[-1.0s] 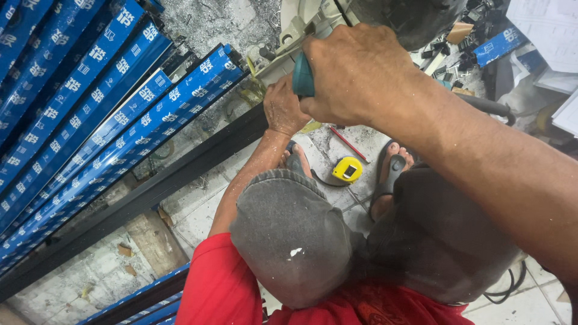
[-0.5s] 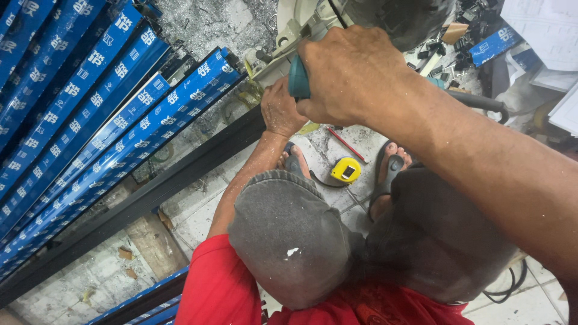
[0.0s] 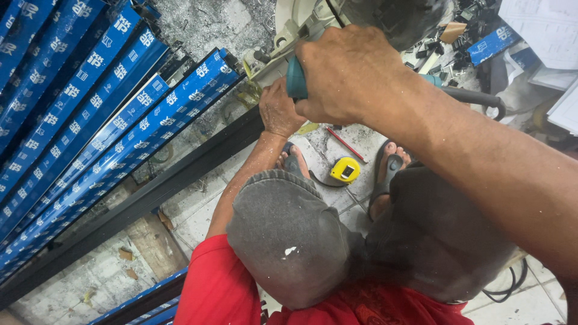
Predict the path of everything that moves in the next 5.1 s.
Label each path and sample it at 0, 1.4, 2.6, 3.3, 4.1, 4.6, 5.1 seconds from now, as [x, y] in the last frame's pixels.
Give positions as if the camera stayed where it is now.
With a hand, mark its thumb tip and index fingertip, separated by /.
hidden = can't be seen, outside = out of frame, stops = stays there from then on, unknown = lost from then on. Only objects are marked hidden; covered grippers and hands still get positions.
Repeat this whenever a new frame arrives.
teal electric drill: [298, 78] [334, 84] [326, 114] [301, 102] [291, 100] [316, 109] [322, 117]
long black aluminium profile: [138, 202] [152, 195] [162, 194] [164, 192] [162, 193] [165, 190] [167, 189]
left hand: [307, 100]/[294, 85] [318, 102]/[291, 71] [261, 145]/[233, 119] stops
right hand: [303, 104]/[318, 67] [332, 121]/[341, 68] [322, 146]/[346, 114] [298, 132]/[315, 89] [288, 126]/[295, 91] [312, 139]/[329, 98] [318, 146]/[336, 107]

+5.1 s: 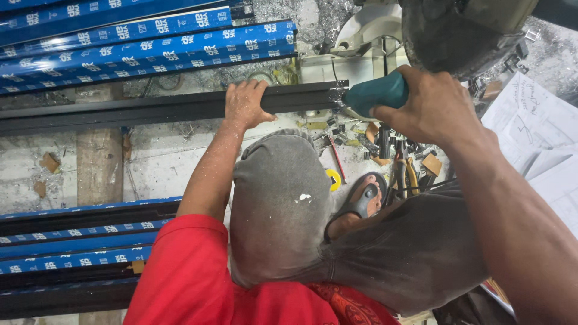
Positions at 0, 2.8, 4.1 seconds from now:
teal electric drill: [384, 94] [469, 229] [428, 219]
long black aluminium profile: [168, 109] [162, 126] [173, 111]
left hand: [276, 118]/[266, 84] [139, 157]/[145, 146] [146, 96]/[149, 126]
right hand: [371, 112]/[394, 94] [480, 215]/[471, 214] [437, 234]/[451, 249]

